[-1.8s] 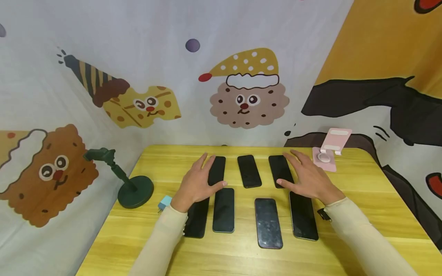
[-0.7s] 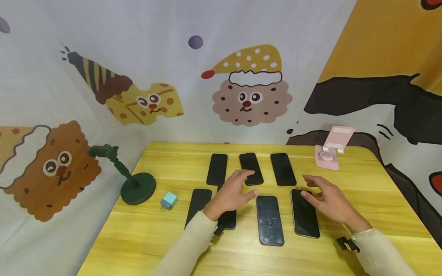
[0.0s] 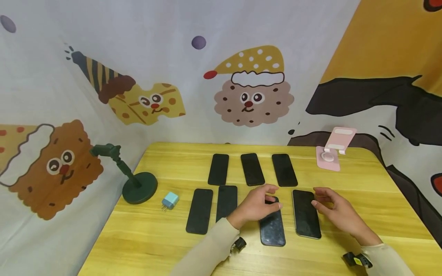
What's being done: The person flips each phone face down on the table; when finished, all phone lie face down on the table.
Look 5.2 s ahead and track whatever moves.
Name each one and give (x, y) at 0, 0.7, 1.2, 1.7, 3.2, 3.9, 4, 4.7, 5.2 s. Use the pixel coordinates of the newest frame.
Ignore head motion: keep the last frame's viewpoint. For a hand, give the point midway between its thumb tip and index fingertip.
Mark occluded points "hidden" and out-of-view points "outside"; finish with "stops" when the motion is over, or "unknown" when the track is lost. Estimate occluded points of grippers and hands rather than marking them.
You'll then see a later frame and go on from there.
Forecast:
white smartphone: (306, 214) (306, 214) (307, 212) (307, 212) (316, 207) (313, 212) (312, 212) stops
left hand: (282, 198) (297, 206) (298, 205) (303, 205) (307, 204) (311, 206) (311, 207) (308, 206) (298, 198)
right hand: (315, 197) (316, 203) (312, 203) (311, 204) (322, 197) (321, 203) (321, 204) (321, 203) (312, 200)

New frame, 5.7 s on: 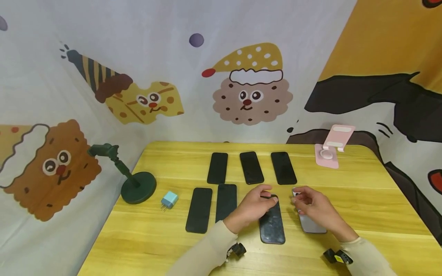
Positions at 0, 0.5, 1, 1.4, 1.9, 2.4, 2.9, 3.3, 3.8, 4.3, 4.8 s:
pink smartphone: (271, 219) (271, 219) (269, 217) (266, 213) (265, 209) (270, 210) (271, 210) (267, 206) (269, 206) (272, 209) (272, 210)
left hand: (277, 194) (265, 205) (261, 205) (262, 202) (265, 200) (270, 203) (264, 200) (262, 196) (266, 194) (268, 196) (268, 201)
right hand: (293, 196) (281, 205) (280, 208) (275, 206) (269, 202) (271, 200) (277, 200) (276, 198) (278, 200) (280, 202) (282, 202)

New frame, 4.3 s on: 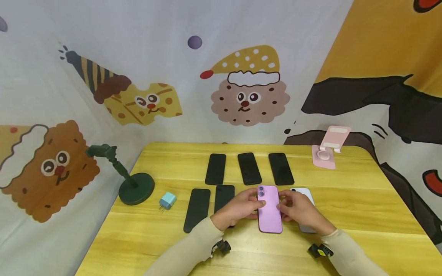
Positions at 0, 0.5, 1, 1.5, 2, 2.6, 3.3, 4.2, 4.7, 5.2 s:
teal smartphone: (224, 205) (224, 205) (224, 205) (224, 205) (224, 205) (224, 205) (225, 205) (236, 204) stops
left hand: (266, 196) (265, 201) (258, 199) (238, 193) (220, 192) (221, 193) (216, 189) (237, 196) (232, 198) (230, 194)
right hand: (278, 202) (280, 202) (274, 196) (254, 192) (239, 193) (236, 195) (235, 197) (236, 195) (241, 195) (243, 194)

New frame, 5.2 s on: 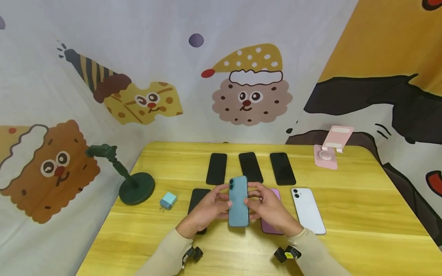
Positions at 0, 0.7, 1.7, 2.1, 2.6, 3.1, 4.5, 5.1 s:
left hand: (232, 194) (232, 196) (233, 199) (229, 198) (211, 200) (195, 197) (194, 195) (206, 193)
right hand: (245, 194) (246, 198) (246, 205) (245, 198) (229, 197) (213, 194) (209, 199) (211, 195)

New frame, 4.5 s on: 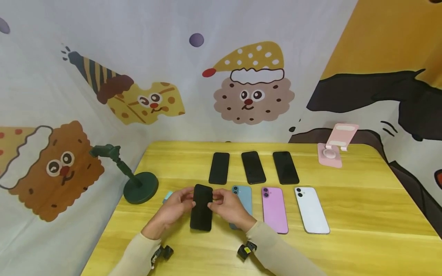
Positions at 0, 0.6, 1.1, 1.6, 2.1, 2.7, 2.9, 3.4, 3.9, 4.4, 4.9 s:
black smartphone: (202, 208) (208, 206) (214, 208) (215, 207) (215, 205) (211, 208) stops
left hand: (196, 194) (209, 193) (216, 195) (211, 194) (209, 195) (207, 196) (206, 196) (205, 195) (206, 190) (210, 175) (211, 167)
right hand: (211, 198) (214, 194) (216, 193) (223, 193) (223, 191) (221, 194) (221, 194) (221, 190) (223, 184) (223, 173) (226, 166)

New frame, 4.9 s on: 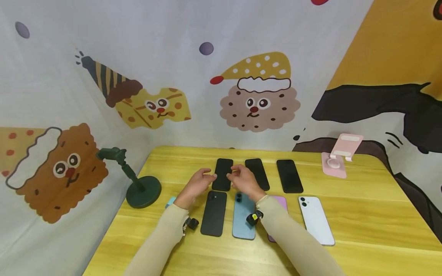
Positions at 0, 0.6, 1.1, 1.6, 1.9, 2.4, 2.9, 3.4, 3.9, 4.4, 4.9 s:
black smartphone: (222, 174) (223, 174) (224, 172) (227, 171) (229, 171) (233, 170) (233, 168) (232, 166) (232, 169) (233, 173) (232, 175)
left hand: (215, 172) (216, 172) (218, 170) (225, 169) (230, 169) (235, 169) (233, 169) (227, 164) (226, 166) stops
right hand: (230, 172) (231, 171) (231, 173) (231, 171) (233, 164) (235, 163) (239, 162) (241, 159) (242, 164) (239, 169) (242, 169)

